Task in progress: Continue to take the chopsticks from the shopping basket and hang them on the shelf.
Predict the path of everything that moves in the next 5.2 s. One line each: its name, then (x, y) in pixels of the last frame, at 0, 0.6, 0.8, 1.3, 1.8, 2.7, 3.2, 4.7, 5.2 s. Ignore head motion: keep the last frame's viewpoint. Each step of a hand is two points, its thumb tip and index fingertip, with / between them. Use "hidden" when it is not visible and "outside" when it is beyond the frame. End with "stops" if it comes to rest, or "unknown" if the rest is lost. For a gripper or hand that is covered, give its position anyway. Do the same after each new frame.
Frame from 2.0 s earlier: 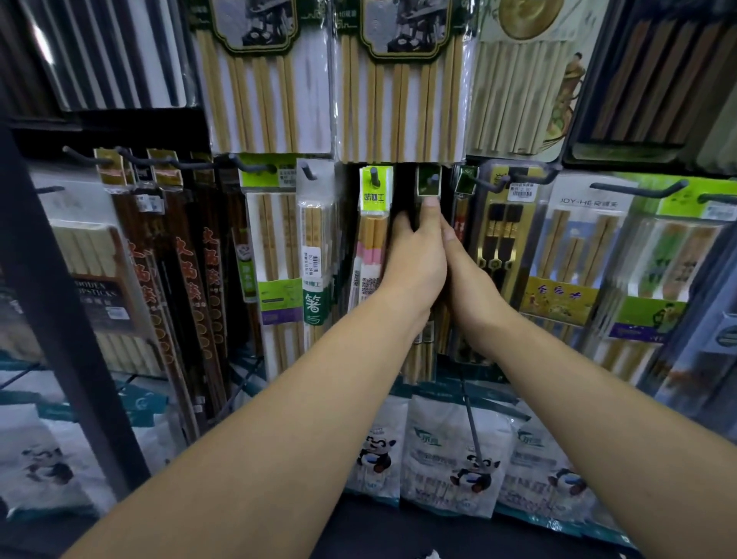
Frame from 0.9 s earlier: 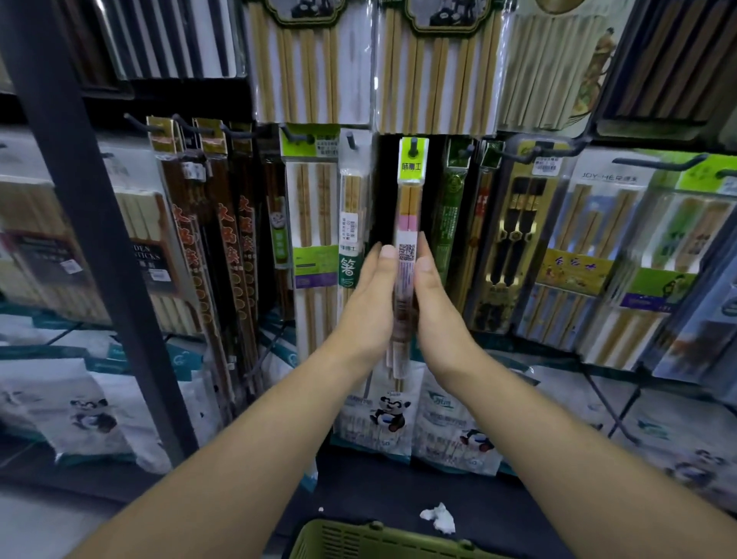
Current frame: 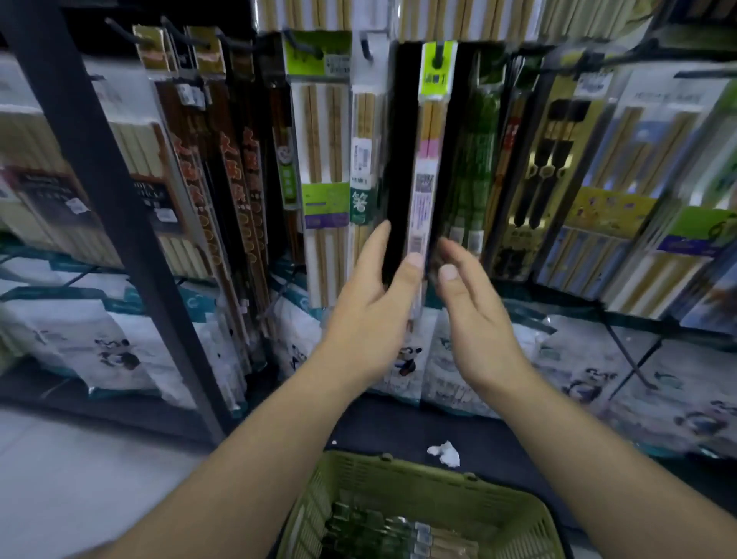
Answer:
green shopping basket: (420, 513) outside outside outside outside outside stops
bunch of green chopstick packs: hidden hidden hidden hidden outside (340, 540) outside (341, 528) (360, 439)
blue-patterned chopstick pack: hidden hidden hidden hidden hidden hidden hidden (373, 508) (399, 444)
left hand: (414, 248)/(389, 211) (289, 528)/(275, 526) (295, 537)/(285, 543) (295, 533)/(279, 551) (295, 533)/(282, 546) (362, 537)/(349, 538) (279, 552)/outside (334, 496)/(343, 498) (389, 425)/(367, 416)
right hand: (441, 263)/(433, 232) outside outside outside outside outside outside (353, 539)/(349, 529) (387, 456)/(398, 478)

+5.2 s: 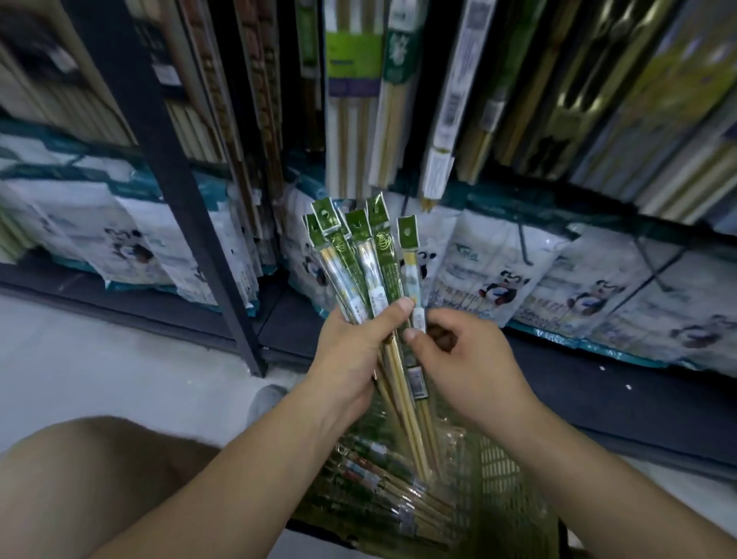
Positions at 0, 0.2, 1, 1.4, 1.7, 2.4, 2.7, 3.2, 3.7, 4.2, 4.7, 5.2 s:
bunch of green chopstick packs: (380, 317) (416, 254) (446, 93) (437, 76) (434, 84) (431, 85) (439, 101) (422, 88) (425, 101) (422, 102) (423, 92) (435, 88)
blue-patterned chopstick pack: (418, 323) (462, 263) (511, 103) (547, 50) (545, 61) (524, 28) hidden hidden hidden hidden hidden hidden
green-backed chopstick pack: hidden hidden (481, 115) (471, 86) (466, 93) (467, 93) (475, 98) (537, 75) (523, 10) hidden hidden hidden
blue-patterned chopstick pack: hidden hidden hidden hidden hidden hidden hidden hidden (435, 101) (528, 55) (534, 75) hidden
left hand: (409, 305)/(386, 301) (451, 253)/(427, 238) (511, 82)/(477, 65) (497, 54)/(451, 53) (492, 62)/(448, 61) (489, 67)/(451, 65) (492, 99)/(461, 70) (471, 60)/(445, 65) (476, 82)/(459, 56) (482, 74)/(461, 86) (475, 67)/(463, 74) (504, 68)/(470, 53)
right hand: (407, 331)/(416, 349) (451, 262)/(452, 273) outside/(523, 13) outside outside outside outside outside outside outside outside outside

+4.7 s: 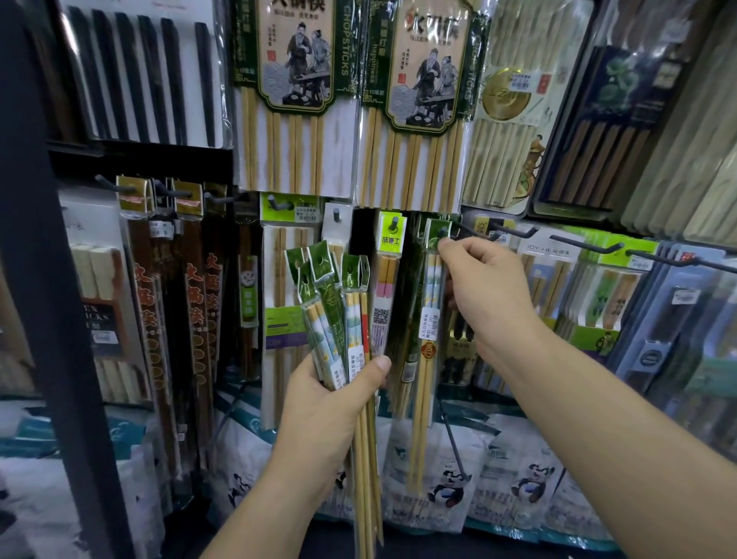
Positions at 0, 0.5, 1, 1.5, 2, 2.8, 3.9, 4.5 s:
red-label chopstick pack: hidden (380, 378) (410, 384) (427, 343) (440, 339) (409, 316) hidden hidden
blue-patterned chopstick pack: hidden hidden (364, 378) (363, 377) (363, 380) (362, 380) (432, 354) (422, 336)
left hand: (386, 362)/(378, 355) (407, 368)/(380, 347) (392, 357)/(378, 347) (388, 361)/(379, 352) (388, 364)/(381, 353) (387, 359)/(370, 356) (390, 352)/(375, 357) (392, 358)/(379, 358)
right hand: (445, 240)/(443, 271) (386, 299)/(388, 312) (416, 277)/(409, 301) (453, 231)/(447, 265) (452, 231)/(455, 266) (434, 262)/(433, 274) (447, 235)/(445, 254) (452, 230)/(451, 261)

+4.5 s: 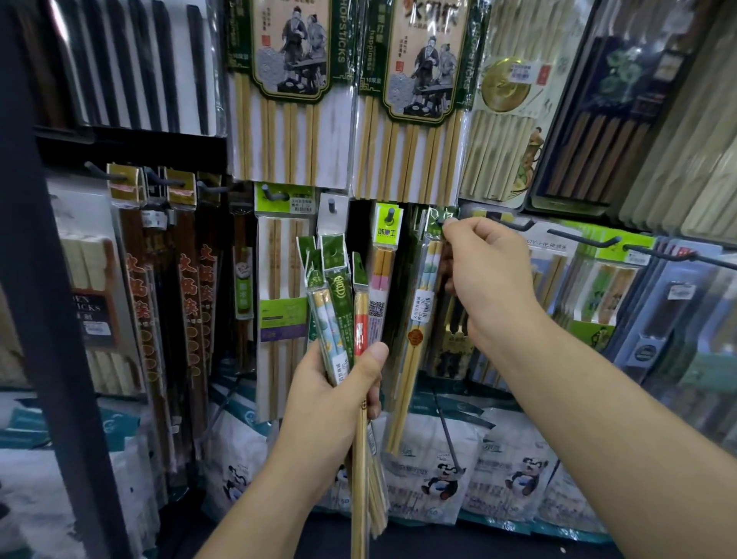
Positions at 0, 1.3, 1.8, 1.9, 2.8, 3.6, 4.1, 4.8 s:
bunch of green chopstick packs: (350, 375) (350, 376) (353, 379) (354, 379) (354, 382) (348, 380) (363, 387) (341, 385)
red-label chopstick pack: (360, 386) (421, 347) (423, 332) (417, 323) hidden hidden hidden hidden
green-backed chopstick pack: hidden hidden hidden hidden (418, 347) (425, 321) hidden hidden
green-backed chopstick pack: hidden hidden hidden hidden hidden hidden (379, 381) (443, 349)
left hand: (386, 350)/(374, 351) (381, 348)/(376, 356) (382, 345)/(377, 363) (383, 345)/(379, 360) (383, 341)/(392, 360) (378, 347)/(384, 365) (398, 352)/(401, 373) (356, 327)/(367, 368)
right hand: (449, 223)/(447, 253) (445, 227)/(436, 244) (442, 231)/(439, 263) (440, 242)/(446, 272) (431, 250)/(432, 284) (443, 237)/(450, 277) (379, 286)/(382, 297) (451, 226)/(438, 247)

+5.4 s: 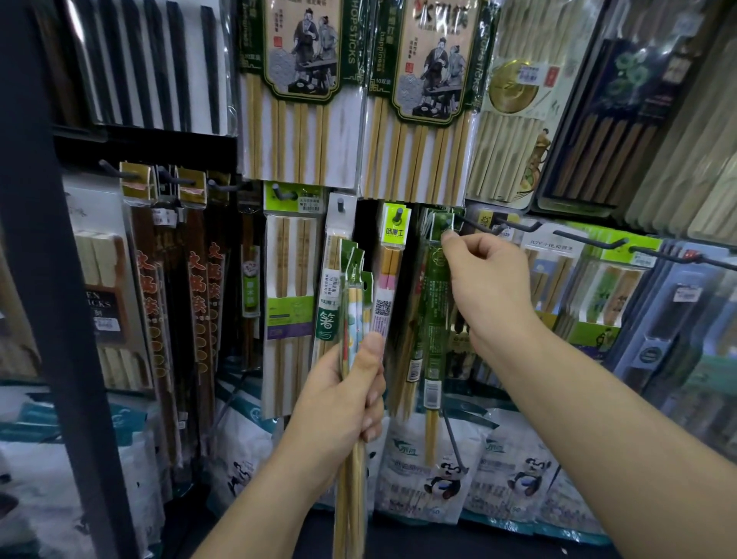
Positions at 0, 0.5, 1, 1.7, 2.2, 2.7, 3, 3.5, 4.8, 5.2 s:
bunch of green chopstick packs: (354, 386) (372, 390) (370, 393) (364, 391) (365, 392) (365, 393) (367, 397) (358, 391) (370, 399) (369, 393)
green-backed chopstick pack: (435, 334) (423, 315) hidden hidden hidden hidden hidden hidden hidden hidden
green-backed chopstick pack: hidden (380, 384) (407, 393) (428, 338) (426, 333) (435, 329) (415, 316) hidden hidden hidden
green-backed chopstick pack: hidden hidden (387, 405) (372, 402) (373, 403) (372, 405) (375, 403) (420, 339) (417, 312) (412, 308)
red-label chopstick pack: hidden hidden (368, 393) (352, 385) (355, 386) (355, 388) (359, 385) (358, 391) (372, 405) (371, 402)
left hand: (383, 338)/(381, 374) (389, 352)/(393, 367) (392, 345)/(411, 335) (372, 341)/(381, 352) (375, 339)/(386, 360) (377, 342)/(386, 359) (386, 344)/(389, 351) (378, 340)/(397, 363) stops
right hand: (450, 230)/(446, 262) (388, 281)/(393, 292) (409, 274)/(410, 305) (453, 220)/(445, 257) (454, 239)/(451, 263) (444, 230)/(459, 274) (428, 258)/(431, 290) (458, 226)/(445, 251) (439, 240)/(444, 257) (435, 237)/(439, 258)

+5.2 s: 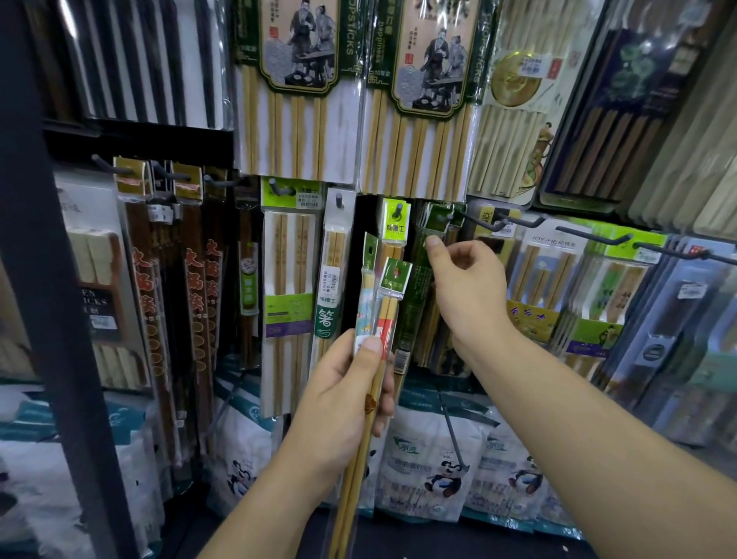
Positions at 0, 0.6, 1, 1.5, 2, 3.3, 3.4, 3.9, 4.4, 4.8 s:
red-label chopstick pack: (371, 401) (400, 359) (417, 337) (415, 339) (420, 319) hidden hidden hidden hidden hidden
blue-patterned chopstick pack: (360, 357) (363, 369) (361, 370) (360, 369) (374, 387) (431, 340) (432, 331) (428, 308) (418, 296) (419, 296)
left hand: (380, 338)/(400, 364) (379, 342)/(403, 346) (377, 340)/(405, 351) (375, 338)/(403, 345) (394, 367)/(406, 350) (427, 293)/(442, 297) (432, 308)/(437, 310) (438, 265)/(407, 254) (425, 238)/(398, 236) (418, 273)/(417, 273)
right hand: (436, 233)/(439, 255) (442, 243)/(428, 273) (454, 220)/(446, 254) (450, 223)/(447, 264) (442, 230)/(439, 265) (451, 227)/(465, 262) (451, 226)/(460, 267) (440, 281)/(438, 250) (425, 278)/(420, 256) (432, 289)/(409, 281)

